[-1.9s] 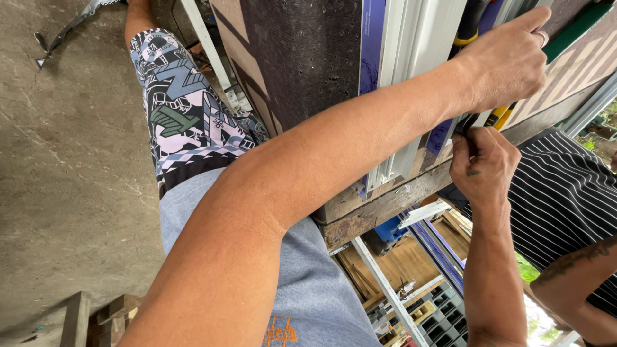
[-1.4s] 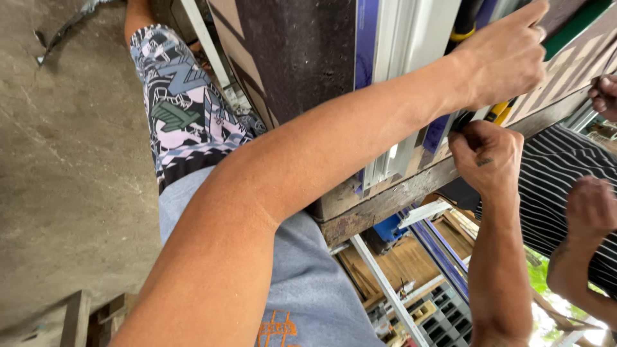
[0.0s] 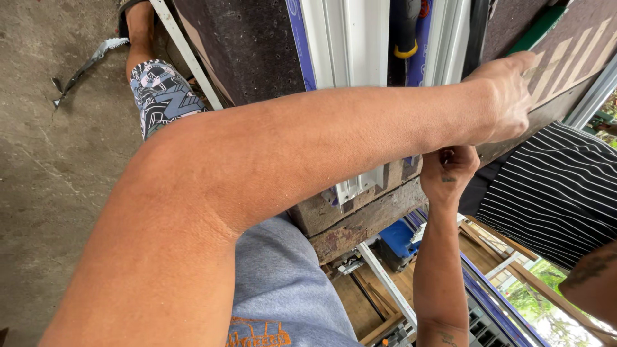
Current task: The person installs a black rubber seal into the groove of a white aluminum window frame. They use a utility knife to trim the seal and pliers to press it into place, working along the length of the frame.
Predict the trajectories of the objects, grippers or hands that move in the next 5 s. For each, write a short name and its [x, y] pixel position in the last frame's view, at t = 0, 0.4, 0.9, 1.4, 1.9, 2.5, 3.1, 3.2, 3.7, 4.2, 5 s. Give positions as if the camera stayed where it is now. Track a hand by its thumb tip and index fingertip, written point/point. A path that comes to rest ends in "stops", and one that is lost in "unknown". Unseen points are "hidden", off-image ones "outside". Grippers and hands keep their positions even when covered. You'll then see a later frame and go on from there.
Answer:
black rubber seal strip: [476, 39] [486, 37] [488, 34] [493, 33] [493, 24] [482, 27] [473, 15] [468, 16] [468, 15] [480, 22] [447, 33]
left hand: [462, 127]/[478, 114] [466, 126]/[483, 116] [467, 129]/[474, 122] [473, 128]/[485, 118] [465, 114]/[451, 114] [455, 117]/[441, 114] [458, 98]/[447, 104] [457, 100]/[452, 104] [454, 101]/[451, 108] [474, 107]/[465, 103] [432, 113]/[455, 103]
right hand: [430, 138]/[437, 139] [437, 142]/[441, 153] [433, 140]/[437, 149] [436, 142]/[442, 151] [430, 129]/[437, 132] stops

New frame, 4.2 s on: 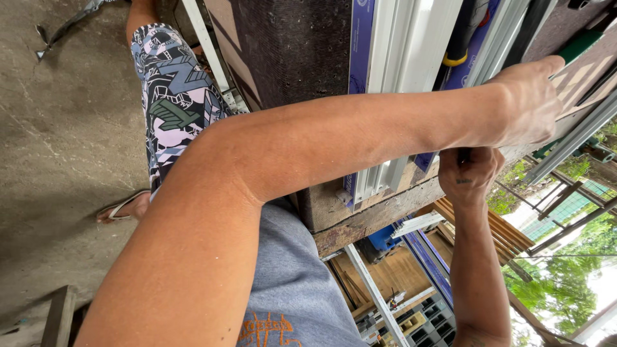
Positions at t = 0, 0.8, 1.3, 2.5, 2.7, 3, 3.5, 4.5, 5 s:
black rubber seal strip: [525, 34] [489, 41] [452, 153] [456, 131] [499, 9] outside outside outside outside
black and yellow screwdriver: [460, 40] [460, 40] [460, 40] [460, 40] [460, 40] [460, 40] [442, 127] [420, 228] [439, 190]
left hand: [501, 120]/[492, 115] [458, 120]/[482, 114] [450, 120]/[452, 118] [465, 114]/[461, 114] [465, 115]/[456, 115] [459, 118]/[459, 117] [463, 131]/[457, 124] [450, 128]/[455, 128] [452, 127]/[459, 128]
right hand: [453, 134]/[458, 140] [451, 146]/[454, 142] [445, 143]/[454, 142] [445, 139]/[461, 132] [488, 136]/[496, 133] [548, 36]/[567, 24] outside [439, 217]/[431, 221] [456, 169]/[452, 191]

